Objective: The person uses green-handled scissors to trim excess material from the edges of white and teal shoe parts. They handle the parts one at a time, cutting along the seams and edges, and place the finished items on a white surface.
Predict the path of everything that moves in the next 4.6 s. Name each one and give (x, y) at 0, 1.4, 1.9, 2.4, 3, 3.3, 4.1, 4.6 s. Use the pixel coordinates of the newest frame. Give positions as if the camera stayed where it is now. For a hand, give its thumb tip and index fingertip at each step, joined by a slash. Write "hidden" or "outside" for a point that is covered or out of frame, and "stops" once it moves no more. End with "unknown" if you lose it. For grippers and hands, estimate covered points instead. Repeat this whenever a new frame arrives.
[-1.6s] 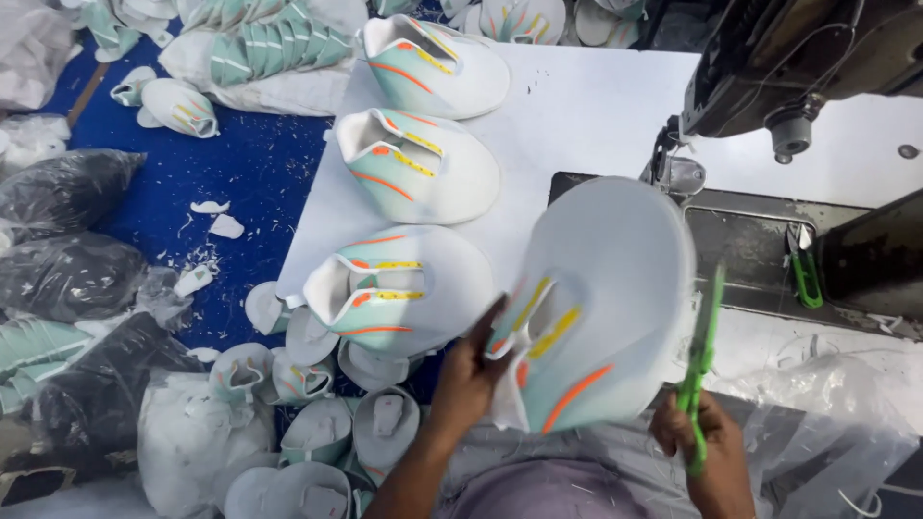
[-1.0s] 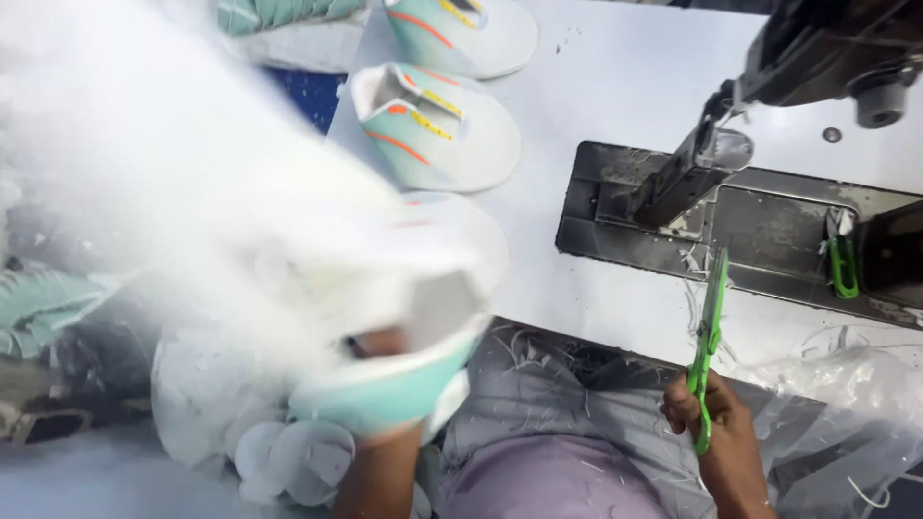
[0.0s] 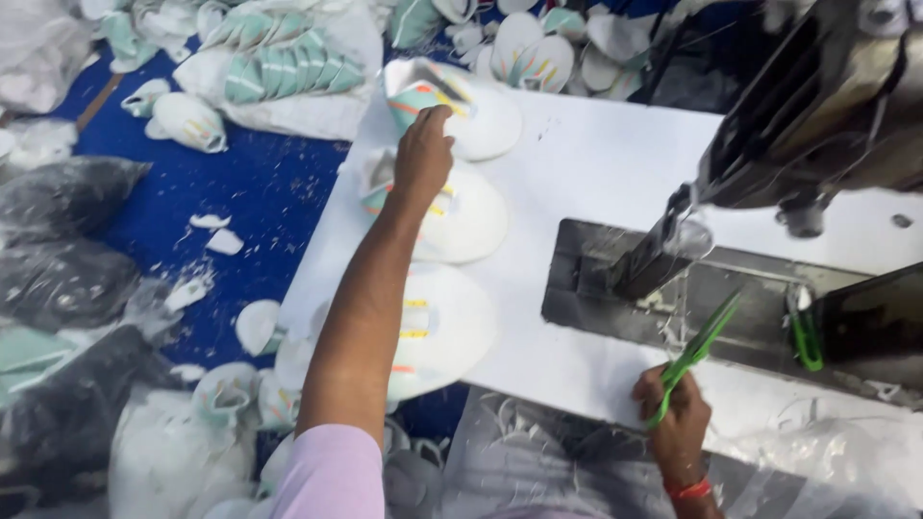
green-handled scissors: (692, 355) (645, 349) (641, 338) (648, 343) (678, 357) (682, 369) (541, 406) (539, 392)
white and teal shoe upper: (418, 329) hidden hidden hidden hidden hidden (422, 383) (343, 391)
white and teal shoe upper: (447, 209) hidden hidden hidden (506, 375) (496, 387) stops
white and teal shoe upper: (459, 115) hidden hidden (310, 257) (572, 277) (575, 316) stops
white and teal shoe upper: hidden hidden hidden (504, 232) (619, 185) (535, 248) stops
white and teal shoe upper: hidden hidden hidden (507, 87) (540, 155) (527, 168) stops
white and teal shoe upper: hidden hidden hidden (576, 47) (497, 120) stops
right hand: (650, 375)/(647, 376) (619, 365)/(637, 373) (615, 357)/(635, 367) (618, 362)/(634, 372) (643, 369)/(647, 374) (643, 383)/(649, 386) (535, 456)/(554, 449) (541, 449)/(550, 444)

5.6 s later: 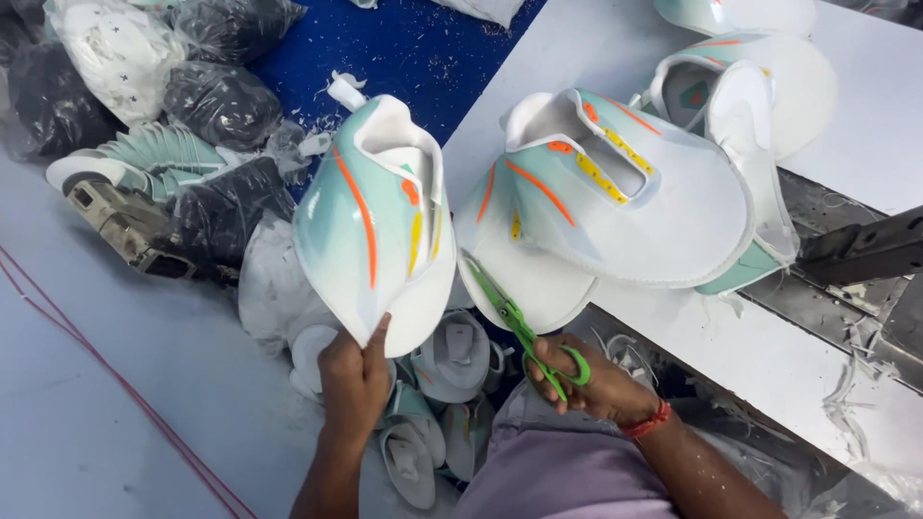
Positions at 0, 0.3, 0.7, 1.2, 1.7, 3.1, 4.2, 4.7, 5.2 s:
green-handled scissors: (519, 324) (517, 336) (490, 338) (449, 318) (520, 368) (761, 458) (728, 396) (710, 406) (706, 410)
white and teal shoe upper: (378, 223) (367, 258) (356, 276) (343, 273) (183, 233) (695, 281) (678, 248) (675, 241) (682, 249)
left hand: (385, 327)/(385, 321) (355, 310)/(360, 293) (343, 323)/(337, 295) (317, 323)/(314, 290) (267, 323)/(257, 307) (626, 298)/(639, 259) (647, 307)/(635, 250) (639, 298)/(629, 245) (650, 309)/(643, 258)
right hand: (543, 337)/(547, 381) (579, 329)/(543, 405) (531, 339)/(517, 397) (499, 309)/(459, 385) (530, 441)/(547, 433) outside/(731, 510) (677, 429)/(750, 456) (659, 445)/(741, 464) (662, 442)/(729, 469)

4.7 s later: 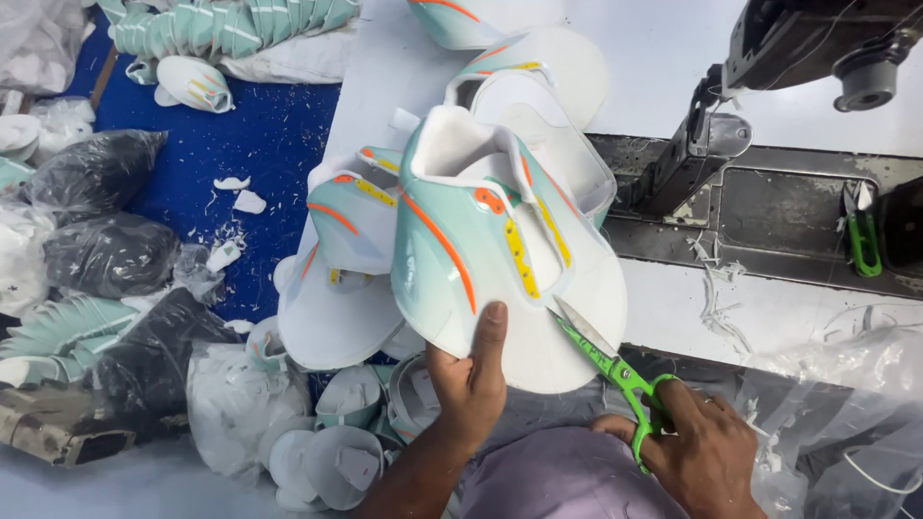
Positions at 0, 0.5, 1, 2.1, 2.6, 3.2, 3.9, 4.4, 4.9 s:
green-handled scissors: (620, 372) (620, 376) (709, 354) (642, 355) (794, 292) (812, 393) (749, 408) (751, 426) (795, 449)
white and teal shoe upper: (508, 252) (518, 256) (494, 232) (549, 263) (634, 340) (666, 309) (602, 217) (617, 227) (688, 272)
left hand: (498, 314)/(476, 270) (512, 319)/(492, 275) (484, 304)/(477, 277) (539, 321)/(531, 284) (512, 300)/(546, 302) (691, 348)/(688, 319) (675, 342)/(667, 323) (689, 335)/(689, 316) (653, 394)/(679, 338)
right hand: (593, 427)/(663, 412) (595, 422)/(657, 421) (661, 391)/(667, 391) (617, 417)/(628, 418) (771, 352)/(711, 311) (676, 403)/(687, 365) (697, 451)/(773, 434) (697, 459)/(773, 483) (756, 476)/(820, 486)

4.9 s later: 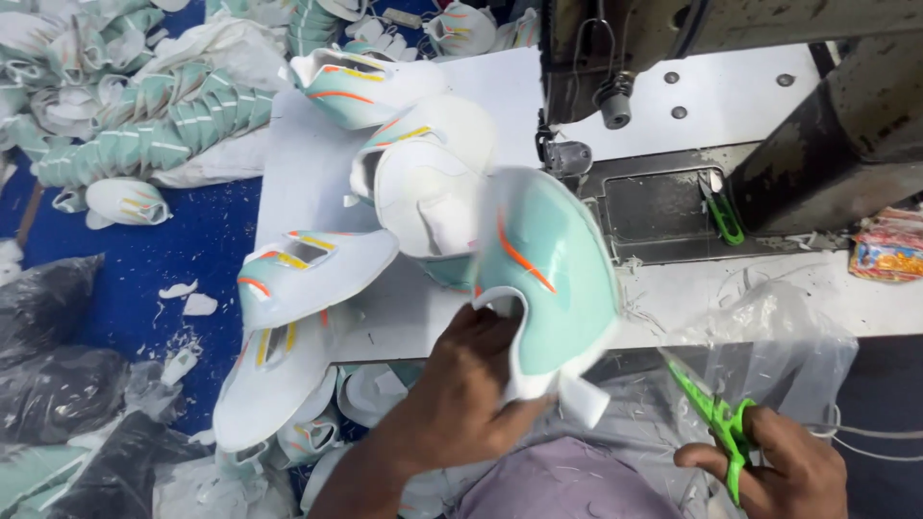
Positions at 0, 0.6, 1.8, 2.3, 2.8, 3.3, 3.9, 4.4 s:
green-handled scissors: (717, 418) (672, 411) (728, 443) (754, 447) (762, 442) (717, 374) (710, 324) (617, 365)
white and teal shoe upper: (545, 281) (540, 351) (558, 320) (582, 327) (578, 326) (515, 358) (550, 307) (500, 262)
left hand: (542, 392)/(549, 337) (512, 406)/(519, 309) (580, 425)/(600, 384) (611, 432)/(632, 393) (611, 427)/(634, 390) (400, 274)/(446, 262) (449, 348)/(481, 314) (451, 333)/(450, 297)
right hand: (691, 452)/(745, 447) (668, 461)/(722, 446) (734, 516)/(781, 478) (766, 517)/(823, 499) (782, 514)/(849, 510) (661, 430)/(691, 389) (609, 357)/(608, 326) (617, 408)/(660, 401)

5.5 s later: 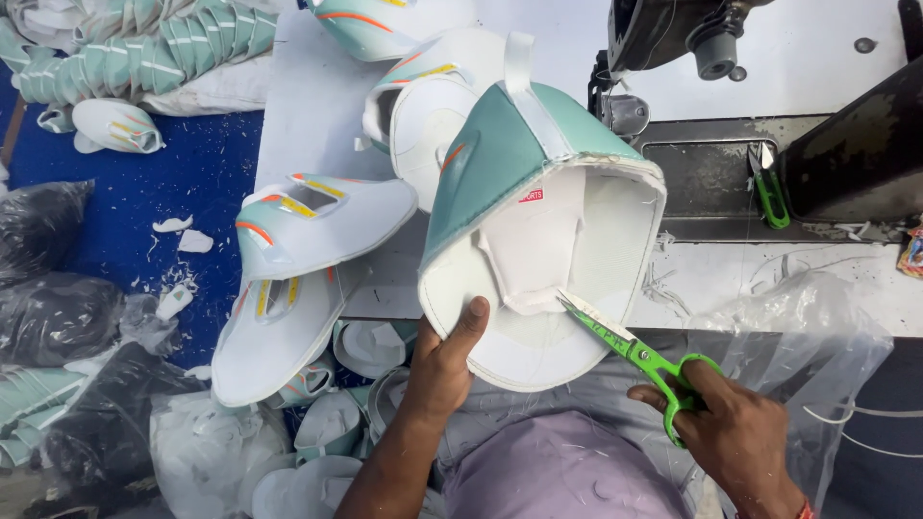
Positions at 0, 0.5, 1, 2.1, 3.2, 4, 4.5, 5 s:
green-handled scissors: (643, 356) (640, 356) (630, 364) (620, 381) (647, 365) (571, 369) (598, 368) (613, 372)
white and teal shoe upper: (541, 238) (554, 244) (562, 238) (539, 233) (553, 246) (529, 236) (520, 217) (525, 224)
left hand: (481, 302)/(476, 260) (493, 314)/(491, 273) (514, 321)/(514, 287) (495, 305)/(491, 268) (511, 309)/(498, 269) (524, 310)/(469, 255) (529, 338)/(475, 257) (522, 331)/(472, 263)
right hand: (637, 391)/(691, 401) (630, 391)/(687, 401) (615, 403)/(683, 407) (616, 419)/(658, 404) (600, 428)/(609, 421) (534, 446)/(602, 407) (552, 435)/(623, 408) (585, 424)/(642, 423)

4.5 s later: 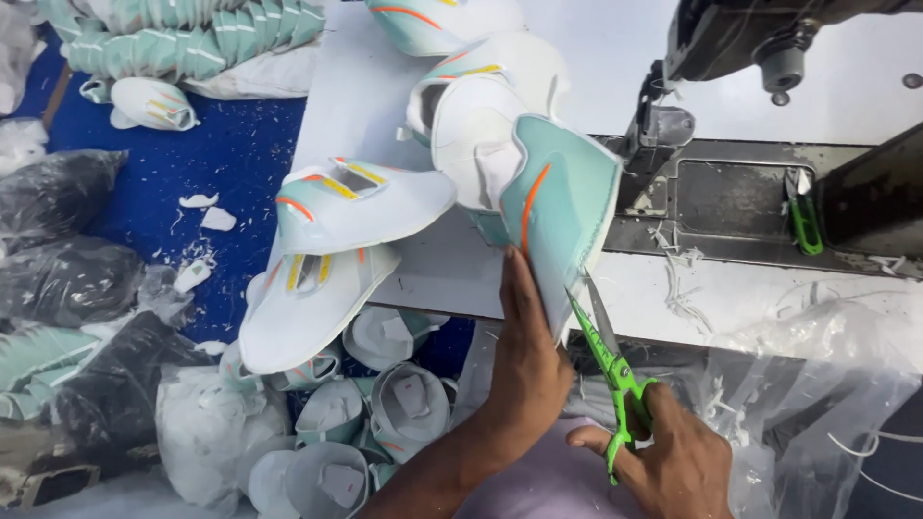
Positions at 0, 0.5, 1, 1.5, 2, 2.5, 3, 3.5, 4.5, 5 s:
green-handled scissors: (620, 375) (633, 381) (676, 401) (749, 323) (663, 311) (706, 294) (646, 380) (600, 391) (631, 375) (614, 379)
white and teal shoe upper: (560, 216) (562, 224) (626, 219) (579, 253) (524, 382) (506, 383) hidden hidden hidden hidden
left hand: (556, 338)/(512, 252) (549, 330)/(507, 258) (522, 303)/(515, 249) (495, 289)/(503, 259) (466, 307)/(503, 282) (471, 314)/(503, 294) unknown
right hand: (570, 437)/(643, 416) (602, 430)/(660, 435) (656, 386)/(662, 389) (681, 376)/(699, 372) (608, 398)/(584, 365) (598, 347)/(622, 335) (642, 422)/(654, 419) (596, 463)/(605, 441) (604, 440)/(635, 402) (598, 432)/(637, 423)

